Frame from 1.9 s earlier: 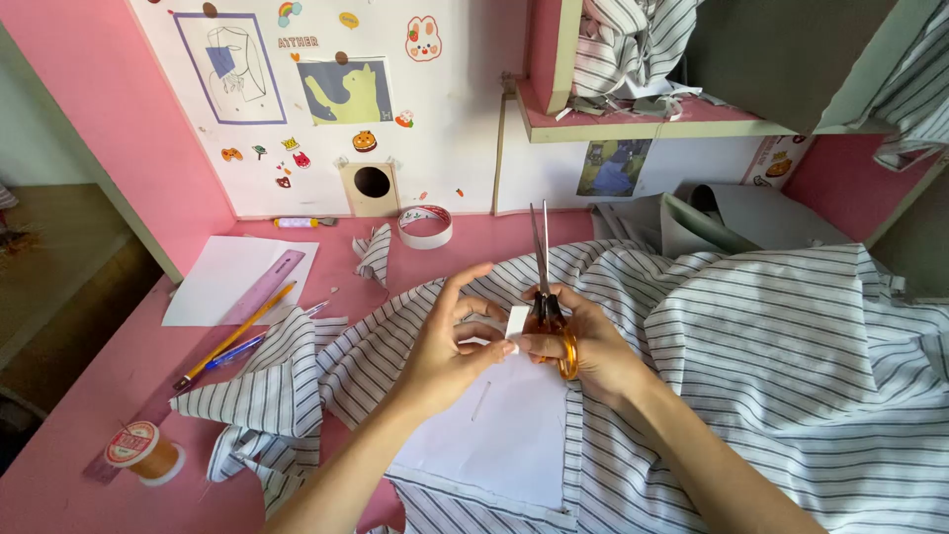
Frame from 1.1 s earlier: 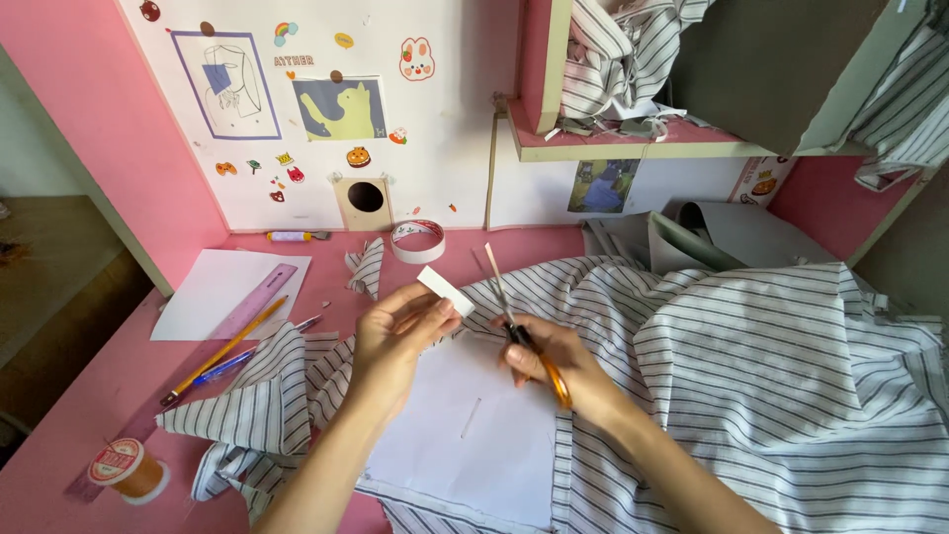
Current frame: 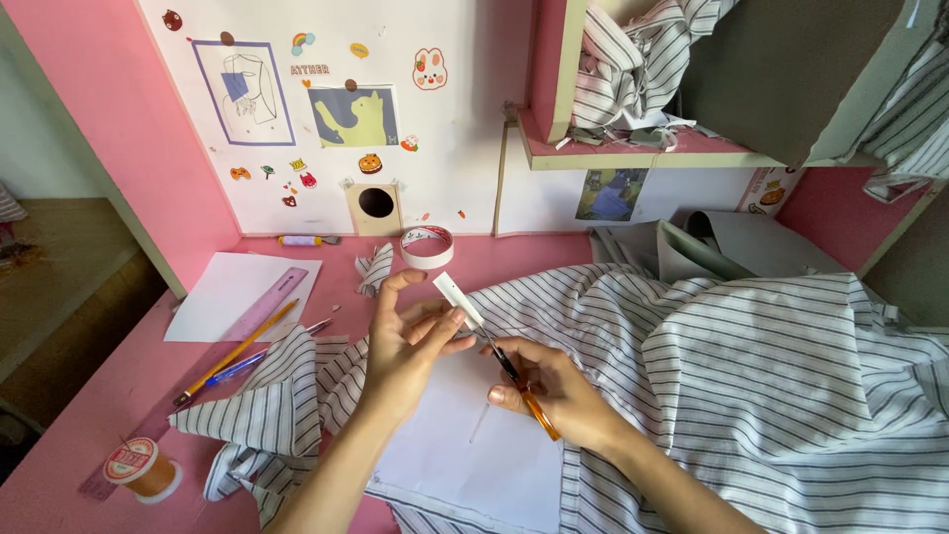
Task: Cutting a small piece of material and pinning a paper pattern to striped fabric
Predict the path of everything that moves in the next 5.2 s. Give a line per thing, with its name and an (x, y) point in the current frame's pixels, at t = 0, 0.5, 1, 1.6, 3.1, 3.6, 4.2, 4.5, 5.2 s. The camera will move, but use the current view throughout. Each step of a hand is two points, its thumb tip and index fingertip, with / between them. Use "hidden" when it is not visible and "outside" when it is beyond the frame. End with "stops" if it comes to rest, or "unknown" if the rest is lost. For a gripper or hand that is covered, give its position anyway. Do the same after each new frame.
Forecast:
orange-handled scissors: (504, 362) (500, 357) (501, 360) (502, 367) (505, 363) (504, 363) (503, 362) (512, 357) (519, 348)
white tape piece: (458, 300) (456, 300) (455, 300) (446, 304) (478, 320) (475, 324) (475, 325) (485, 309) (489, 332)
thin white tape strip: hidden hidden hidden hidden hidden hidden hidden (471, 334) (495, 292)
left hand: (460, 316)/(429, 279) (457, 316)/(425, 284) (456, 315)/(439, 289) (433, 297)/(426, 293) (480, 331)/(446, 278) (464, 312)/(460, 315) (462, 311)/(458, 315) (462, 318)/(463, 314) (483, 347)/(494, 307)
right hand: (487, 394)/(479, 360) (485, 397)/(478, 355) (483, 397)/(482, 354) (483, 404)/(480, 371) (486, 396)/(481, 366) (481, 400)/(476, 362) (480, 396)/(477, 360) (486, 380)/(493, 345) (543, 364)/(524, 329)

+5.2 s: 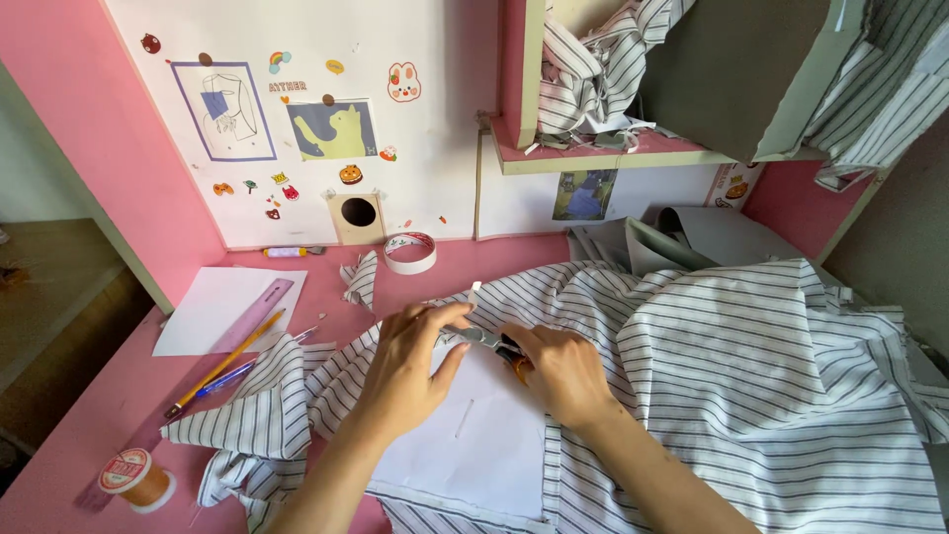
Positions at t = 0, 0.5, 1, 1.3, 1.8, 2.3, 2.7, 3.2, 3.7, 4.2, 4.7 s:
orange-handled scissors: (501, 346) (548, 311) (554, 312) (563, 318) stops
white tape piece: (472, 332) (517, 272) (454, 252) (442, 253) (509, 297) (540, 330) stops
thin white tape strip: (473, 292) (484, 293) (491, 354) (505, 375) (564, 432) (551, 479) stops
left hand: (465, 346)/(472, 306) (487, 363)/(468, 313) (486, 368)/(442, 267) (492, 394)/(429, 276) (524, 482)/(501, 317) (524, 515)/(530, 354) stops
right hand: (525, 361)/(505, 328) (557, 326)/(564, 306) (559, 304)/(555, 320) (505, 387)/(505, 369) (559, 461)/(560, 434) (545, 501)/(551, 481) (542, 505)/(546, 471) (539, 481)/(555, 474) (539, 480)/(548, 467) (543, 447)/(555, 426) (544, 459)/(551, 434)

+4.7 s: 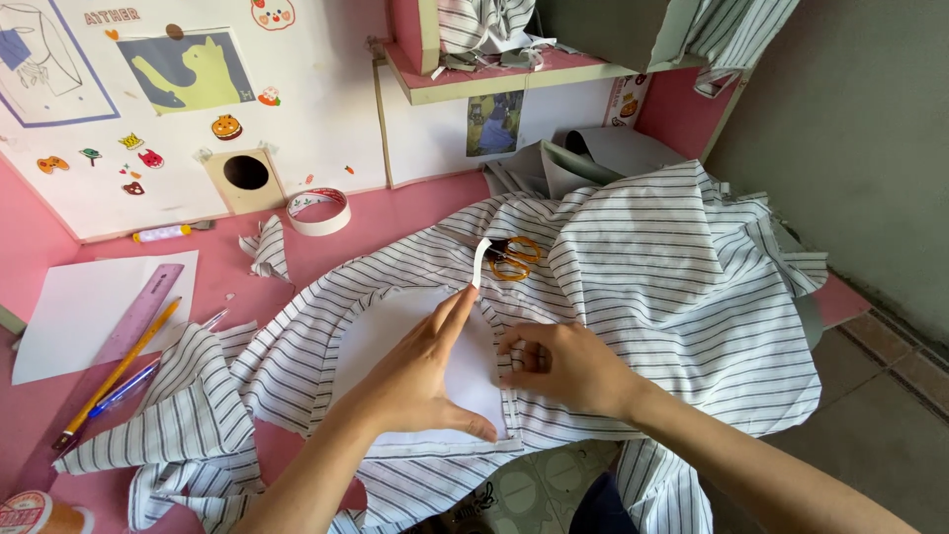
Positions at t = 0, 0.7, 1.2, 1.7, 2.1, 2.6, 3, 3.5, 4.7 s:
orange-handled scissors: (498, 249) (493, 252) (466, 215) (410, 275) (420, 265) (408, 291) (404, 302) stops
white tape piece: (479, 260) (437, 297) (382, 267) (393, 276) (385, 270) (314, 248) (328, 252) stops
left hand: (492, 444)/(470, 286) (430, 295)/(428, 292) (386, 274)/(366, 261) (398, 283)/(350, 232) (383, 278)/(303, 221) (310, 258)/(227, 217) (323, 261)/(248, 220) (324, 260)/(253, 219) (313, 258)/(309, 257)
right hand: (502, 385)/(504, 362) (510, 271)/(500, 249) (471, 254)/(474, 218) (416, 304)/(414, 272) (415, 295)/(422, 264) (415, 321)/(394, 286) (407, 336)/(386, 294) (405, 340)/(384, 293) (399, 340)/(382, 294)

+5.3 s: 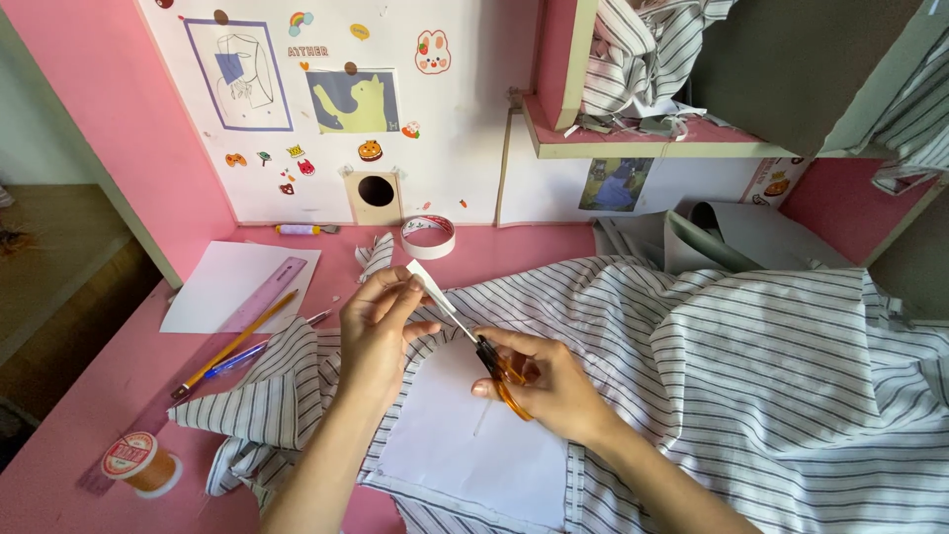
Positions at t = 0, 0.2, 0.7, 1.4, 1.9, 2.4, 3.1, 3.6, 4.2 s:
orange-handled scissors: (485, 350) (485, 355) (485, 356) (489, 348) (491, 345) (490, 344) (508, 342) (519, 331) (564, 307)
white tape piece: (430, 286) (422, 281) (426, 285) (453, 299) (469, 310) (468, 311) (481, 324) (493, 327) (517, 304)
thin white tape strip: hidden hidden hidden hidden hidden hidden (444, 263) (479, 282) (497, 374)
left hand: (418, 285)/(415, 280) (412, 281)/(405, 280) (418, 284)/(412, 282) (446, 295)/(440, 293) (460, 306)/(460, 305) (461, 304)/(460, 300) (465, 321)/(449, 272) (474, 340)/(482, 296) (491, 376)/(486, 326)
right hand: (473, 391)/(470, 336) (474, 387)/(467, 339) (483, 381)/(458, 348) (490, 372)/(458, 333) (479, 378)/(473, 325) (476, 380)/(480, 331) (518, 356)/(505, 323) (531, 350)/(526, 314) (593, 328)/(581, 290)

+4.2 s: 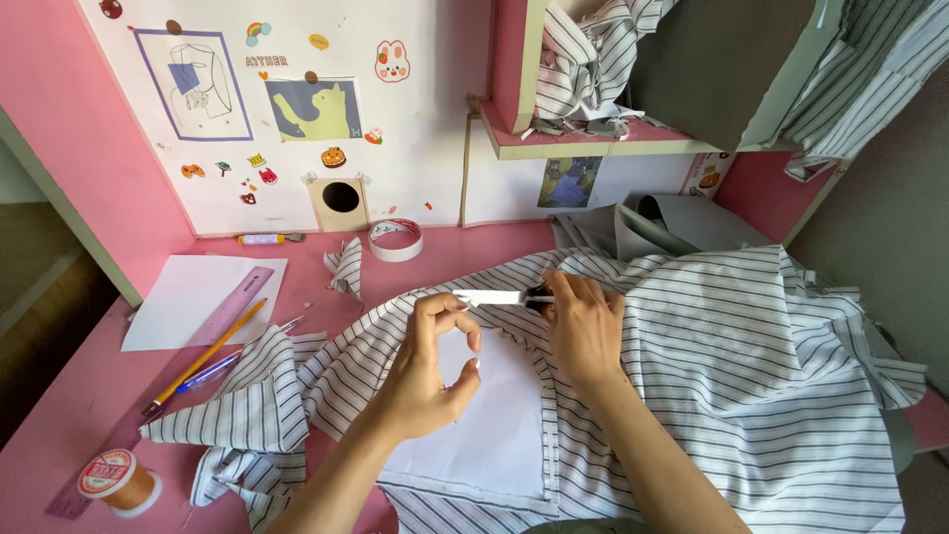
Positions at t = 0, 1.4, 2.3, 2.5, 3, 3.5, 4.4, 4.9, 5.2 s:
orange-handled scissors: (532, 298) (557, 303) stops
white tape piece: (489, 297) (459, 269) (499, 293) stops
thin white tape strip: (476, 362) (525, 361) (553, 366) (550, 371) (547, 369) (544, 364) stops
left hand: (471, 364)/(463, 317) (492, 369)/(466, 274) (502, 416)/(498, 301) (500, 418)/(499, 305) stops
right hand: (560, 316)/(547, 281) (520, 350)/(517, 340) (548, 396)/(542, 360) (547, 401)/(541, 365) (546, 382)/(541, 360) (544, 372)/(542, 359) (541, 369)/(532, 352) (542, 364)/(535, 345) (547, 362)/(542, 354)

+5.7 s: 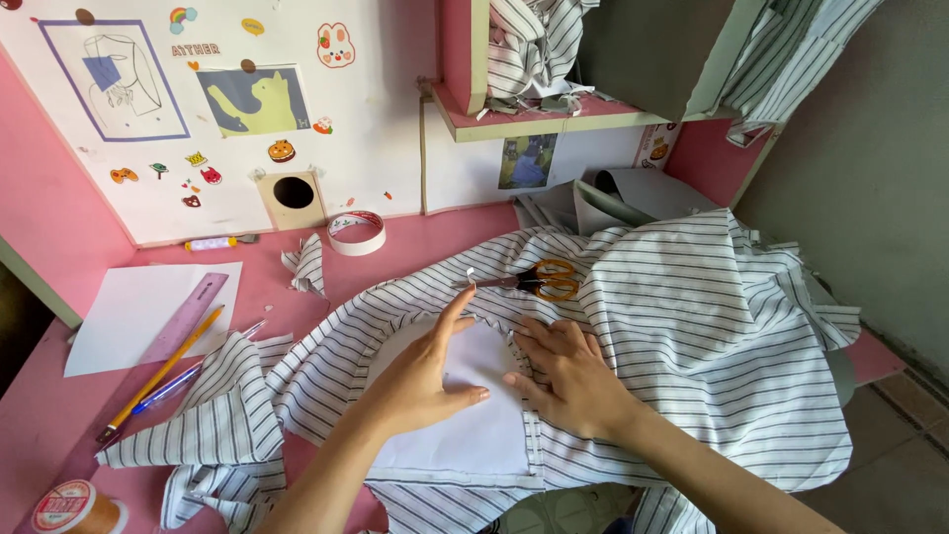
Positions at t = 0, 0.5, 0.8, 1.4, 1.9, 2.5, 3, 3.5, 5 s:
orange-handled scissors: (528, 280) (528, 280) (528, 280) (528, 280) (528, 280) (528, 280) (527, 280) (526, 280) (533, 258)
white tape piece: (472, 274) (473, 276) (471, 277) (469, 276) (468, 277) (465, 278) (473, 332) (449, 322) (472, 270)
left hand: (486, 397)/(474, 280) (486, 398)/(474, 290) (485, 397)/(476, 279) (485, 399)/(472, 286) (484, 396)/(469, 286) (485, 398)/(468, 285) (462, 338)/(464, 325) (447, 318)/(444, 314) (466, 355)/(459, 278)
right hand: (508, 381)/(518, 343) (503, 389)/(513, 337) (496, 397)/(512, 338) (517, 412)/(522, 356) (526, 413)/(529, 343) (526, 439)/(523, 366) (558, 287)/(536, 271) (541, 294)/(534, 283) (486, 284)/(511, 273)

